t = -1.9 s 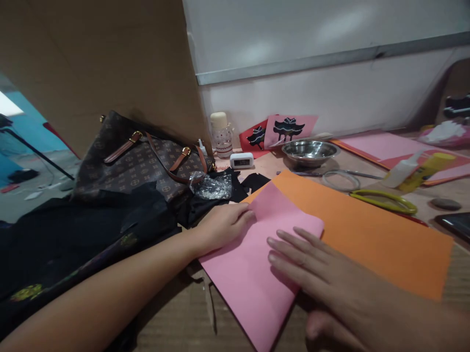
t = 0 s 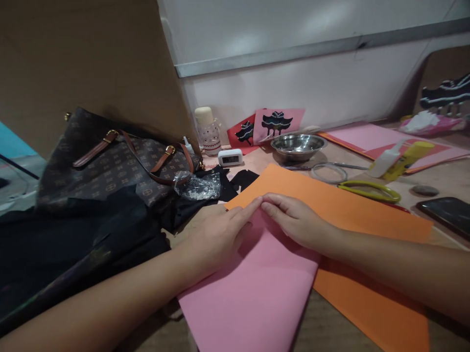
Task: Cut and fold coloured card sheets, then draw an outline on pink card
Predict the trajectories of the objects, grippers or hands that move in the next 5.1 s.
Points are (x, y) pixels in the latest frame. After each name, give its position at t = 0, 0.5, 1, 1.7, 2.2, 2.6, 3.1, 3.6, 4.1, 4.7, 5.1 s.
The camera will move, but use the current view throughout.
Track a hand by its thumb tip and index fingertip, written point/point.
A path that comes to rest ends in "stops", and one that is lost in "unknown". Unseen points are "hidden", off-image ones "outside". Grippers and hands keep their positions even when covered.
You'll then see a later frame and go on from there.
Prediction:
folded pink card sheet: (253, 282) (258, 269) (266, 255) (269, 258) (269, 261) (268, 260) (269, 261) (267, 262) (267, 264) (267, 263) (271, 236)
left hand: (242, 227)/(261, 200) (250, 222)/(245, 230) (249, 217)/(246, 229) (249, 220)/(243, 228) (250, 220)/(240, 230) (250, 220)/(242, 229) (250, 220)/(241, 230) (251, 221)/(241, 229) (250, 221)/(244, 230) (251, 221)/(245, 229) (243, 208)/(239, 221)
right hand: (260, 203)/(255, 214) (268, 190)/(276, 208) (272, 183)/(283, 199) outside/(262, 309) outside outside/(284, 279) (324, 268)/(311, 217) outside/(279, 302) outside (341, 338)/(301, 251) (346, 220)/(325, 195)

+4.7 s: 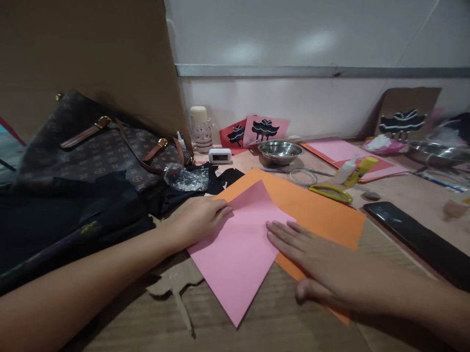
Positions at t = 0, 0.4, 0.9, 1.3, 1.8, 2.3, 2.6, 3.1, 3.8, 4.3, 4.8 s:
folded pink card sheet: (242, 244) (246, 221) (296, 268) (285, 335) (283, 343) (258, 287) (231, 272) (235, 283) (214, 261) (217, 259) (233, 289)
left hand: (232, 210)/(226, 218) (226, 197)/(221, 209) (230, 192)/(239, 208) (260, 247)/(260, 241) (268, 272)/(267, 284) (235, 212)/(229, 224) (223, 199)/(210, 209) (237, 227)/(242, 229) (197, 190)/(205, 201) (194, 185)/(213, 191) (222, 213)/(253, 212)
right hand: (290, 296)/(270, 236) (304, 208)/(294, 192) (299, 222)/(294, 244) (269, 282)/(293, 299) (266, 282)/(274, 303) (286, 244)/(312, 265) (288, 238)/(317, 266) (283, 257)/(302, 283) (295, 235)/(310, 259) (294, 223)/(291, 232) (277, 293)/(264, 290)

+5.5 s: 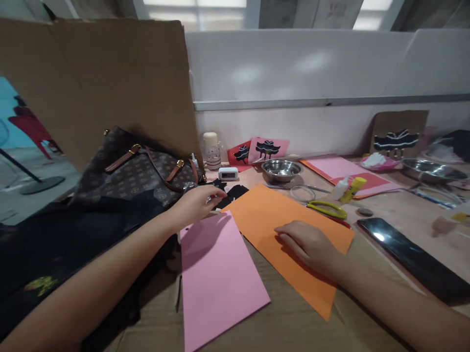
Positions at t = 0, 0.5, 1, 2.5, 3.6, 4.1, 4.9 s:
orange card sheet: (289, 233) (289, 233) (289, 233) (294, 235) (333, 164) (279, 174) (260, 172)
left hand: (222, 198)/(227, 198) (197, 218)/(203, 218) (187, 228)/(192, 232) (254, 207)/(246, 201) (204, 130)/(202, 134) (197, 156)/(206, 163) (226, 163)/(232, 170)
right hand: (284, 235)/(277, 233) (286, 231)/(282, 230) (285, 230)/(282, 229) (286, 225)/(279, 226) unknown

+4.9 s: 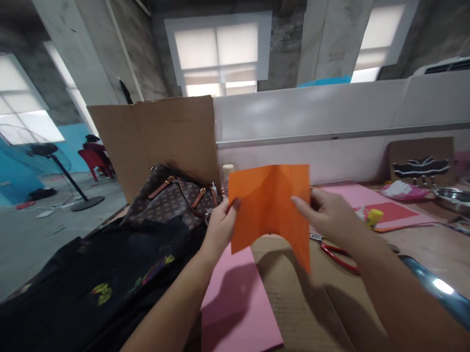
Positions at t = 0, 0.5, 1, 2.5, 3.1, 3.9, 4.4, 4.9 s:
orange card sheet: (270, 205) (274, 226) (264, 216) (273, 227) (268, 246) stops
left hand: (243, 199)/(248, 203) (264, 212)/(271, 217) (249, 201)/(254, 201) (254, 205)/(260, 203) (238, 202)/(237, 187) (238, 207)/(247, 188) (241, 209)/(252, 194) (248, 210)/(255, 190)
right hand: (292, 199)/(300, 210) (267, 219)/(271, 223) (287, 196)/(292, 181) (283, 191)/(280, 188) (273, 200)/(269, 200) (271, 206)/(269, 201) stops

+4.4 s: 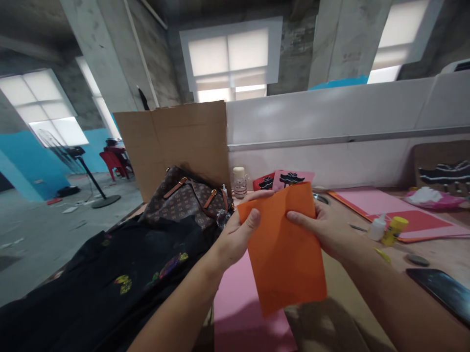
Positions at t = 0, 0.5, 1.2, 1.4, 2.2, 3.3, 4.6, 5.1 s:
orange card sheet: (283, 250) (284, 249) (287, 255) (298, 249) (299, 253) (291, 237) (309, 310) (311, 318)
left hand: (257, 210)/(267, 195) (264, 211)/(270, 192) (256, 210)/(265, 201) (252, 220)/(267, 193) (255, 218)/(263, 196) (260, 207)/(269, 207) (282, 257)/(289, 260) (286, 262)/(291, 266)
right hand: (286, 211)/(282, 205) (287, 209)/(281, 203) (289, 209)/(281, 202) (296, 204)/(289, 202) (295, 208)/(288, 203) (295, 202)/(294, 200) (305, 269)/(294, 263) (306, 272)/(298, 262)

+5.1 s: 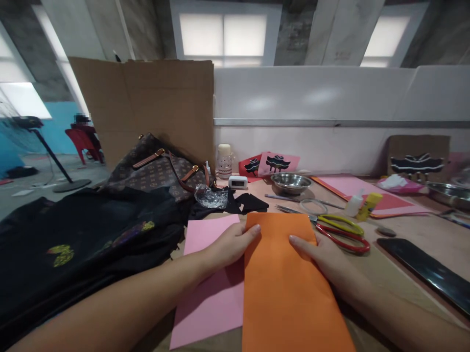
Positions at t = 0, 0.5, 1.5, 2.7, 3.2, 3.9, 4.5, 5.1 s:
orange card sheet: (288, 282) (285, 273) (279, 263) (290, 271) (294, 267) (295, 269) (288, 270) (287, 273)
left hand: (266, 226)/(271, 234) (263, 224)/(270, 230) (255, 213)/(260, 219) (261, 221)/(265, 221) (254, 211)/(258, 204) (251, 204)/(258, 202) (265, 229)/(270, 242) (266, 233)/(271, 242)
right hand: (287, 235)/(279, 230) (288, 238)/(278, 232) (290, 249)/(275, 226) (290, 236)/(279, 229) (296, 233)/(285, 229) (296, 235)/(286, 233) (299, 233)/(286, 233) (302, 228)/(297, 230)

